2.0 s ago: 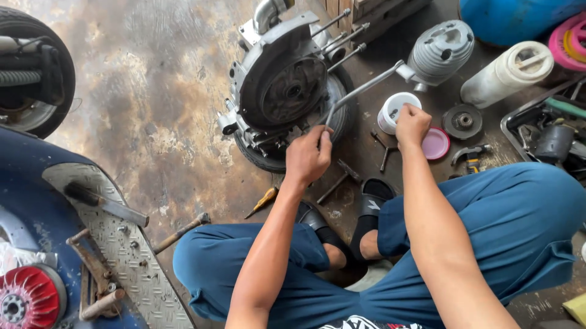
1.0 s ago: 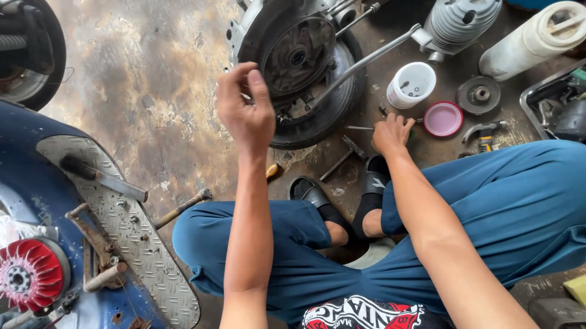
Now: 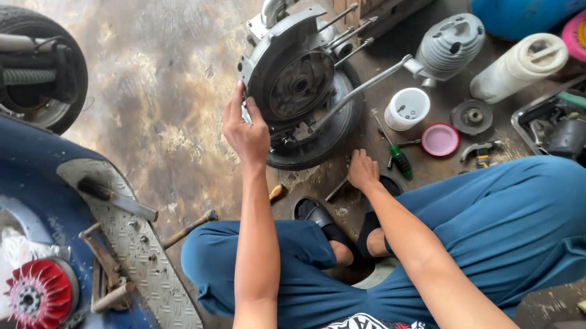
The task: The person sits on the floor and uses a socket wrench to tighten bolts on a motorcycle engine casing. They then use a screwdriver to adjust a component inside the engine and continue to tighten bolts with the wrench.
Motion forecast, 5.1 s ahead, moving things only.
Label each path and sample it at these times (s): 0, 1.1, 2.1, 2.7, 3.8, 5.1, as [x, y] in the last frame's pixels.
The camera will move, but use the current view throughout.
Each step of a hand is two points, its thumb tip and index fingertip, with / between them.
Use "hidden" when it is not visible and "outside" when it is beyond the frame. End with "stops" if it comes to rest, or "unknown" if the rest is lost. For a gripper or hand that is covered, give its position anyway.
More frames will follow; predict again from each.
metal T-handle socket wrench: [341, 185] [338, 127] [331, 117] [329, 106] [316, 111] [309, 123]
left hand: [250, 98]/[242, 81] [248, 97]/[239, 80] [333, 123]/[322, 122] [333, 116]/[334, 122] [321, 120]/[336, 119] [322, 109]/[325, 111]
right hand: [350, 167]/[357, 156] [345, 130]/[337, 121] [343, 127]/[336, 118] [344, 127]/[338, 118] [329, 136]/[325, 122] [332, 142]/[338, 129]

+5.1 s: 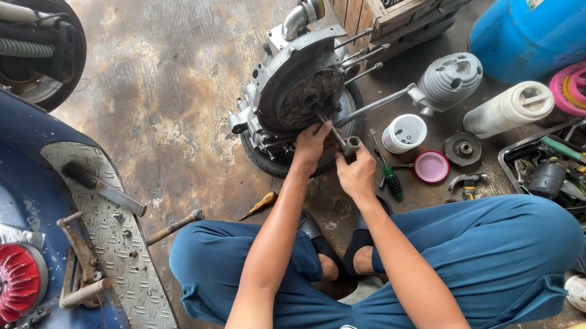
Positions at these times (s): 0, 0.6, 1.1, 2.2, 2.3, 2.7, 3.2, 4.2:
right hand: [336, 155]/[344, 142] [335, 164]/[338, 141] [343, 158]/[342, 145] [351, 145]/[346, 144] [349, 145]/[346, 144] [350, 144]/[346, 143] [351, 142]/[347, 141] [379, 131]/[387, 126]

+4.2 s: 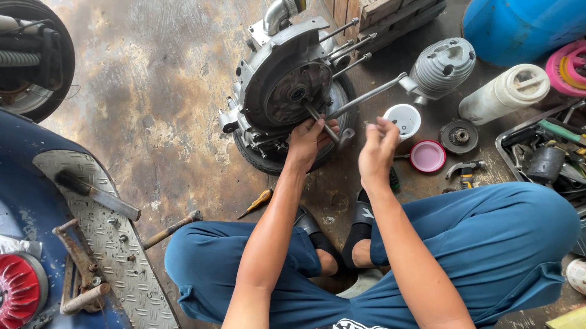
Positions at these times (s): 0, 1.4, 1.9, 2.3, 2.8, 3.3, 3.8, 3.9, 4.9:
metal T-handle socket wrench: [328, 130] [307, 131] [219, 131] [236, 130] [237, 127] stops
left hand: [320, 120]/[324, 116] [313, 132]/[304, 126] [222, 124]/[215, 115] [243, 129]/[236, 119] stops
right hand: [370, 124]/[379, 118] [340, 132]/[339, 122] [301, 105]/[307, 106] [303, 103]/[305, 102] [301, 104]/[305, 100] [302, 101]/[304, 100] [301, 99]/[304, 99] [302, 102]/[302, 100] [300, 103]/[303, 105]

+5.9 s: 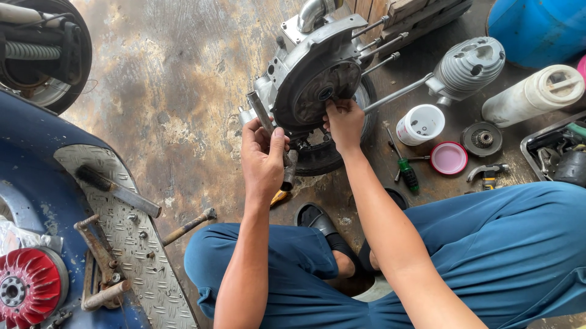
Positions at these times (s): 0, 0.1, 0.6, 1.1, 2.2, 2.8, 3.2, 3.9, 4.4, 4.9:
right hand: [330, 104]/[332, 105] [329, 104]/[332, 105] [330, 104]/[332, 105] [333, 102]/[333, 103] [333, 103]/[335, 104] [333, 102]/[335, 102] [342, 113]/[340, 108] [329, 101]/[333, 99] stops

